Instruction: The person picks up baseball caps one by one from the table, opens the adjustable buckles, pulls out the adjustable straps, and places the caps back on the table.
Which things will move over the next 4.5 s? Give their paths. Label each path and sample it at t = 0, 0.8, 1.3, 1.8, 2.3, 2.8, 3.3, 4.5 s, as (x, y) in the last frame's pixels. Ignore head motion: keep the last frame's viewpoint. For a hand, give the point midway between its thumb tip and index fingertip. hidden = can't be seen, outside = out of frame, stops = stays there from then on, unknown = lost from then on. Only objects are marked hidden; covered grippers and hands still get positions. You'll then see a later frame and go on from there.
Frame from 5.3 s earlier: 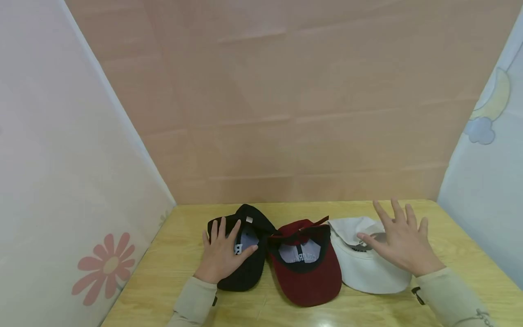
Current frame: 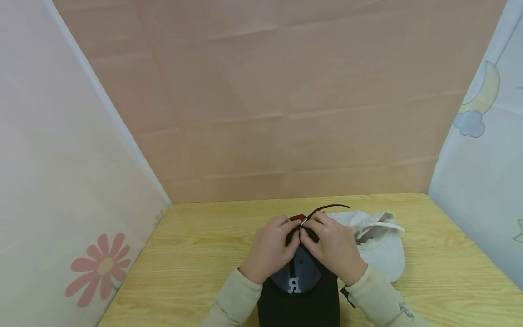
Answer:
left hand: (305, 230) (304, 227) (302, 229) (300, 230) (298, 229) (294, 228) (290, 226) (279, 223)
right hand: (307, 235) (309, 232) (309, 231) (312, 230) (316, 227) (319, 224) (322, 222) (326, 217)

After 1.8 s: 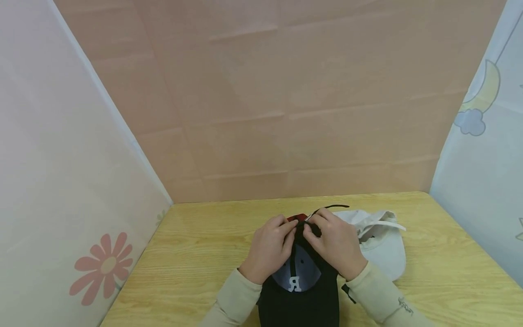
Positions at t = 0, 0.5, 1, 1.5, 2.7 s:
left hand: (302, 228) (299, 228) (295, 227) (292, 225) (280, 222)
right hand: (313, 229) (317, 226) (320, 223) (323, 220) (327, 216)

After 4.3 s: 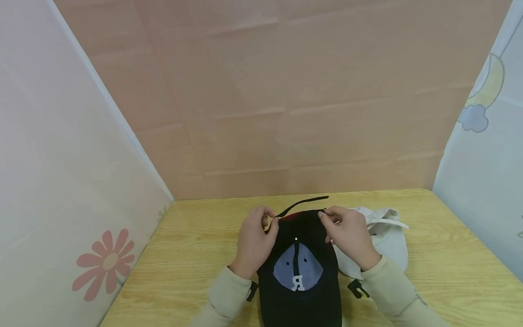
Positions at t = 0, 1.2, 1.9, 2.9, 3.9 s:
black baseball cap: (299, 272) (294, 273) (289, 263) (289, 252) (288, 249)
left hand: (281, 221) (306, 245) (292, 237) (277, 227) (264, 210)
right hand: (325, 218) (314, 224) (318, 231) (320, 227) (326, 219)

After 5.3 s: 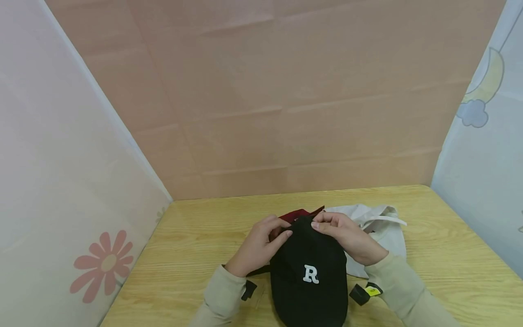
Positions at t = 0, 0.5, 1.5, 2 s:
black baseball cap: (309, 271) (303, 269) (282, 263) (251, 250)
left hand: (297, 234) (292, 234) (269, 232) (233, 219)

